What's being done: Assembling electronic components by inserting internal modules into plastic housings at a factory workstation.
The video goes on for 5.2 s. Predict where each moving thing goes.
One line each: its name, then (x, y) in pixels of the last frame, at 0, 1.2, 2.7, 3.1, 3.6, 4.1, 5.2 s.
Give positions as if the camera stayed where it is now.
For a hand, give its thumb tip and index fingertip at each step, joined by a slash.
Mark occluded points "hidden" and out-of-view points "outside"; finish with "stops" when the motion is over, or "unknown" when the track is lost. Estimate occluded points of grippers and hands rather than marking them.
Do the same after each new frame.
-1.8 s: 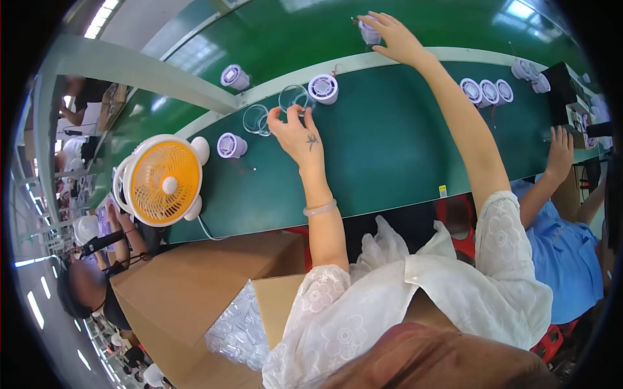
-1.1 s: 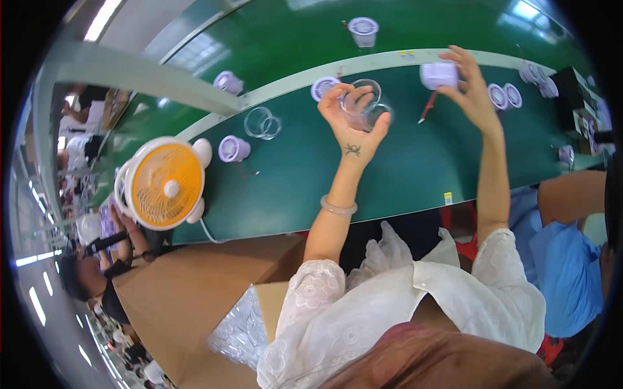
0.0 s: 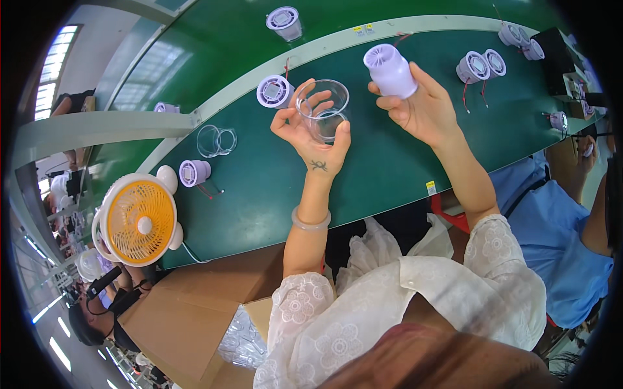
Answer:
clear plastic housing: (323, 110) (351, 106) (373, 129) (370, 109) (384, 127) (384, 134) (346, 112)
purple module with red wires: (390, 72) (379, 105) (379, 128) (375, 110) (389, 127) (389, 134) (351, 111)
left hand: (349, 120)/(293, 105) (360, 113)/(353, 110) (400, 150)/(371, 112) (380, 118)/(360, 92) (401, 151)/(372, 99) (407, 159)/(373, 108) (384, 131)/(327, 94)
right hand: (413, 60)/(377, 66) (376, 119)/(370, 90) (405, 131)/(359, 89) (405, 92)/(377, 68) (415, 72)/(373, 66) (434, 92)/(370, 74) (364, 136)/(361, 120)

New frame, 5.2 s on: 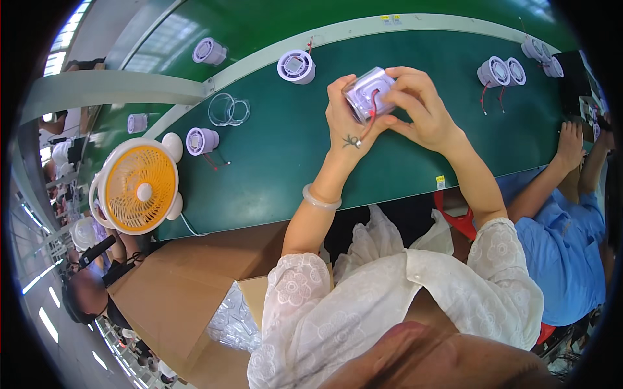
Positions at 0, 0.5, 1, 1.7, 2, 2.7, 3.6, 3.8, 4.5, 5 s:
clear plastic housing: (368, 95) (368, 95) (368, 92) (405, 118) (405, 119) (399, 114) (404, 84) (430, 63) (344, 85) (262, 105)
purple module with red wires: (373, 94) (373, 94) (372, 90) (409, 117) (410, 118) (404, 113) (370, 91) (389, 87) (286, 122) (268, 139)
left hand: (404, 119)/(350, 76) (406, 116)/(348, 78) (398, 104)/(350, 75) (424, 151)/(393, 88) (425, 155)/(395, 95) (421, 139)/(396, 90) (320, 76)/(366, 63) (360, 76)/(381, 67) (308, 118)/(264, 114) (287, 139)/(250, 135)
right hand: (383, 122)/(384, 104) (385, 112)/(388, 100) (385, 107)/(383, 95) (422, 73)/(382, 85) (440, 80)/(394, 95) (445, 112)/(393, 68) (378, 111)/(399, 59) (419, 77)/(423, 43) (366, 102)/(349, 54) (283, 104)/(257, 87)

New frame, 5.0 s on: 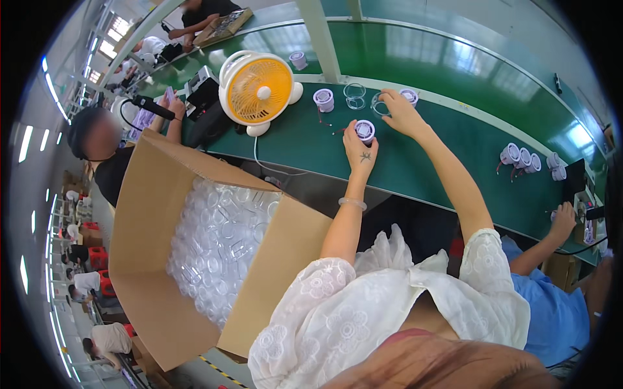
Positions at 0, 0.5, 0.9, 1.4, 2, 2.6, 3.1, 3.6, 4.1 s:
clear plastic housing: (382, 104) (362, 106) stops
purple module with red wires: (364, 130) (413, 145) (469, 137) stops
clear plastic housing: hidden hidden hidden hidden hidden hidden (367, 162) (353, 153) (422, 139)
clear plastic housing: hidden hidden hidden hidden hidden hidden (352, 137) (333, 122) (333, 122)
clear plastic housing: hidden hidden hidden hidden hidden (258, 210) (386, 125) (373, 119) (373, 119)
clear plastic housing: hidden hidden hidden hidden hidden (297, 232) (409, 144) (397, 140) (388, 129)
left hand: (373, 140)/(355, 120) (418, 156)/(399, 127) (399, 251)/(399, 231) (212, 232)/(205, 222) (241, 241)/(248, 222) (195, 288)/(181, 278) (356, 157)/(365, 137) (344, 147)/(347, 135) (414, 137)/(409, 111)
right hand: (385, 117)/(380, 96) (409, 159)/(408, 131) (461, 140)/(475, 127) (237, 219)/(218, 214) (256, 219)/(244, 212) (293, 220)/(284, 210) (391, 135)/(387, 127) (371, 164)/(371, 149) (386, 155)/(380, 140)

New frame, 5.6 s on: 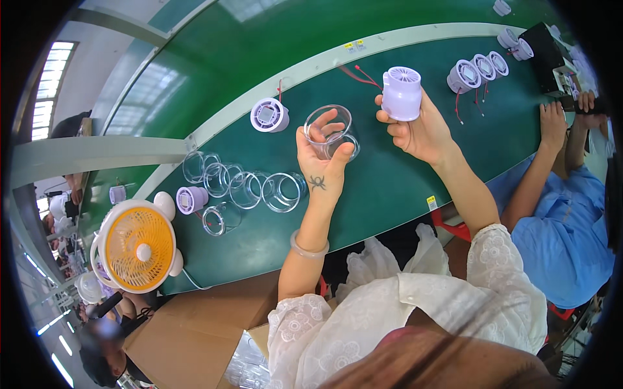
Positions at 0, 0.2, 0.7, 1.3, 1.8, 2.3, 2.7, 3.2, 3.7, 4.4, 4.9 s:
purple module with red wires: (401, 93) (403, 91) (404, 111) (388, 122) (372, 135) (384, 139) (396, 127) (395, 157) (396, 163) (392, 159) (386, 160)
clear plastic housing: (331, 133) (331, 131) (348, 124) (352, 128) (352, 143) (367, 142) (381, 141) (389, 162) (391, 167) (388, 162) (381, 163)
left hand: (354, 144)/(319, 133) (349, 141)/(325, 123) (363, 141)/(358, 114) (371, 143)/(359, 112) (346, 129)/(343, 135) (398, 163)/(377, 161) (406, 168)/(362, 113) (404, 181)/(374, 140) (405, 187)/(379, 139) (407, 184)/(372, 132) (409, 174)/(374, 137)
right hand: (415, 80)/(380, 100) (415, 80)/(383, 96) (385, 114)/(389, 109) (380, 134)/(383, 128) (369, 144)/(362, 113) (386, 138)/(368, 123) (427, 105)/(394, 96) (427, 118)/(373, 120) (435, 128)/(366, 126) (415, 108)/(367, 126) (429, 159)/(365, 109)

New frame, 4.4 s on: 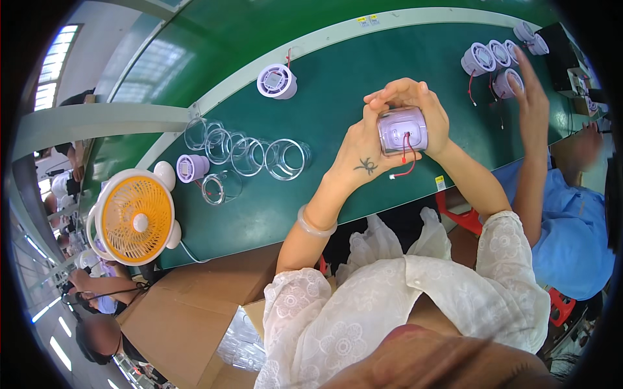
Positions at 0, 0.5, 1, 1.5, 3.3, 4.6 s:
purple module with red wires: (404, 130) (398, 129) (382, 103) (391, 109) (214, 53) (214, 53)
clear plastic housing: (400, 131) (394, 129) (379, 102) (394, 109) (218, 55) (218, 55)
clear plastic housing: (287, 159) (287, 159) (287, 159) (287, 159) (390, 109) (355, 100)
purple module with red wires: (478, 59) (478, 59) (478, 59) (478, 59) (457, 40) (409, 74)
left hand: (416, 161)/(383, 104) (420, 149)/(385, 110) (369, 119)/(342, 74) (308, 95)/(364, 76) (387, 128)/(405, 107) (371, 119)/(354, 104)
right hand: (430, 81)/(379, 96) (442, 131)/(378, 77) (382, 119)/(382, 73) (371, 131)/(384, 74) (446, 57)/(446, 11) (410, 69)/(405, 55)

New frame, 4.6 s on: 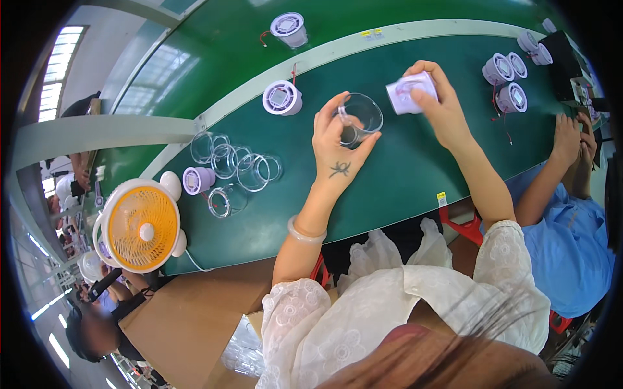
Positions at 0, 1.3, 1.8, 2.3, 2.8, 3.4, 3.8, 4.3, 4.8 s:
clear plastic housing: (358, 119) (370, 138) (388, 147) (384, 158) (352, 128) (397, 66) (395, 79) (383, 63) (339, 17)
purple module with red wires: (412, 93) (380, 132) (398, 142) (395, 151) (362, 117) (395, 65) (395, 75) (394, 53) (356, 6)
left hand: (374, 136)/(357, 121) (398, 155)/(366, 110) (406, 169)/(381, 119) (408, 178)/(388, 125) (379, 131)/(341, 92) (320, 121)/(339, 94) (323, 124)/(339, 94) (313, 123)/(298, 116) (278, 178)/(259, 176)
right hand: (413, 87)/(408, 71) (411, 131)/(383, 106) (434, 95)/(377, 112) (446, 155)/(376, 110) (377, 134)/(375, 96) (421, 65)/(372, 75) (422, 67)/(374, 72) (390, 70)/(397, 39) (379, 31)/(379, 7)

